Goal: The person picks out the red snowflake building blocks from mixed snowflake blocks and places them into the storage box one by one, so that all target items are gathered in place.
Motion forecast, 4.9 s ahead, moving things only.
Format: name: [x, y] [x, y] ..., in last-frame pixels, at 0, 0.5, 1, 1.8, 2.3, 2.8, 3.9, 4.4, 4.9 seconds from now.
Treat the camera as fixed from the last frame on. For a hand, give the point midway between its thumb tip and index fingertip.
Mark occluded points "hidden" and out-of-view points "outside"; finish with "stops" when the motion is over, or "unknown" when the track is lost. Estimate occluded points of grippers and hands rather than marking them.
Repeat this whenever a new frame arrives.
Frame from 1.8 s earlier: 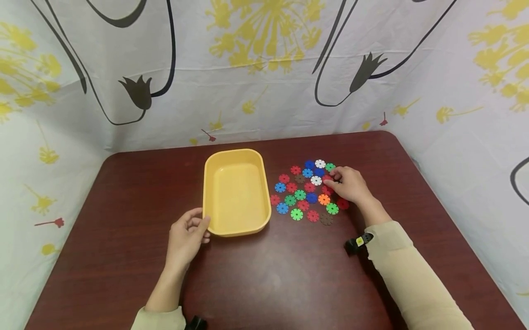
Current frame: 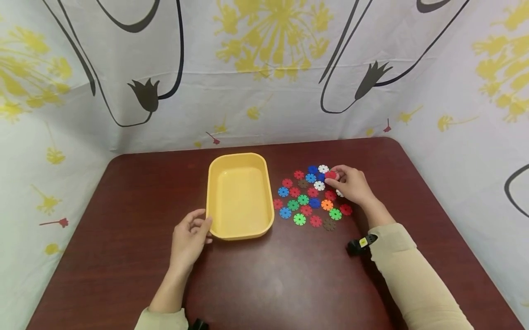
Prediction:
red snowflake block: [331, 175] [322, 170] [311, 168] [290, 168] [274, 170] [260, 169] [237, 167] [230, 169] [230, 171]
right hand: [333, 176] [324, 171] [314, 170] [293, 170] [277, 171] [263, 170] [238, 169] [233, 170] [232, 174]

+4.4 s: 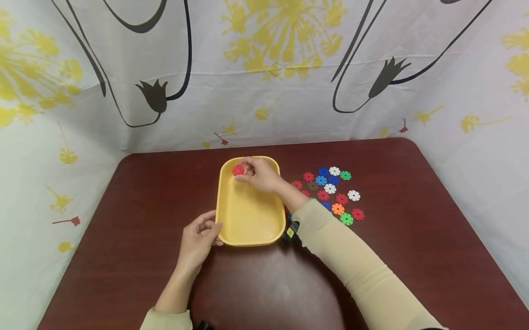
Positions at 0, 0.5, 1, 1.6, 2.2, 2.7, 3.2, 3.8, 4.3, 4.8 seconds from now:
red snowflake block: [238, 171] [238, 173] [240, 176] [235, 182] stops
right hand: [240, 172] [240, 176] [241, 177] [242, 172] [263, 166] [284, 176] [287, 193] [288, 206] stops

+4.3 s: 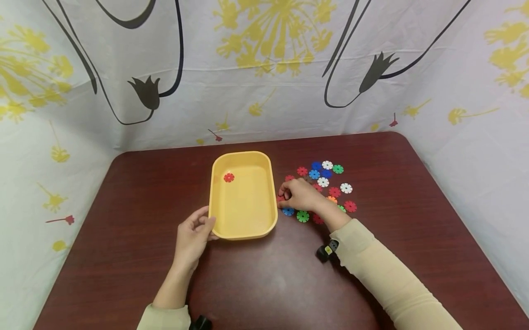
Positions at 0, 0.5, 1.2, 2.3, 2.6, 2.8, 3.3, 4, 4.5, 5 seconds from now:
red snowflake block: [281, 199] [281, 198] [281, 199] [282, 199] [282, 198] [282, 199] [281, 199] [283, 181] [275, 170] [261, 169]
right hand: [283, 202] [284, 201] [283, 202] [284, 202] [282, 200] [283, 202] [282, 204] [286, 182] [278, 174] [265, 172]

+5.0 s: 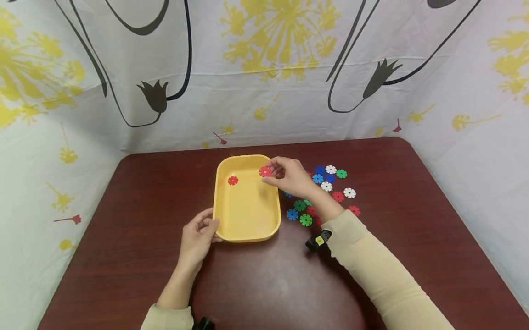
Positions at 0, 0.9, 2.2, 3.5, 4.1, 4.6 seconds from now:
red snowflake block: [265, 171] [246, 176] [233, 189] stops
right hand: [269, 174] [249, 179] [238, 191] [238, 185] [264, 165] [285, 165]

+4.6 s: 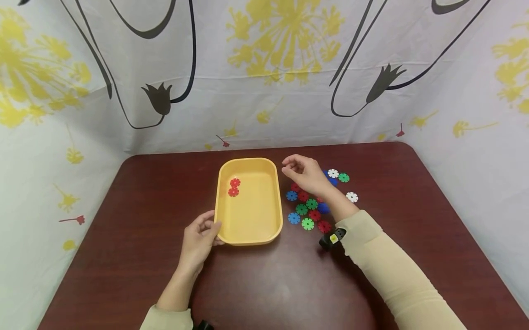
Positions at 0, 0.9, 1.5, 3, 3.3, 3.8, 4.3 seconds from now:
red snowflake block: [296, 187] [296, 187] [296, 186] [294, 185] [292, 182] [288, 171] [279, 170]
right hand: [287, 168] [299, 186] [301, 188] [296, 186] [294, 183] [290, 173] [281, 172]

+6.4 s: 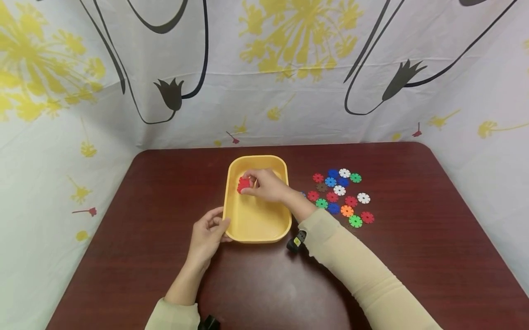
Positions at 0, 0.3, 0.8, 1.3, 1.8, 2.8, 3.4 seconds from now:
red snowflake block: [245, 185] [243, 191] [243, 199] stops
right hand: [246, 188] [246, 195] [247, 197] [246, 203] [250, 188] [257, 183] [243, 197]

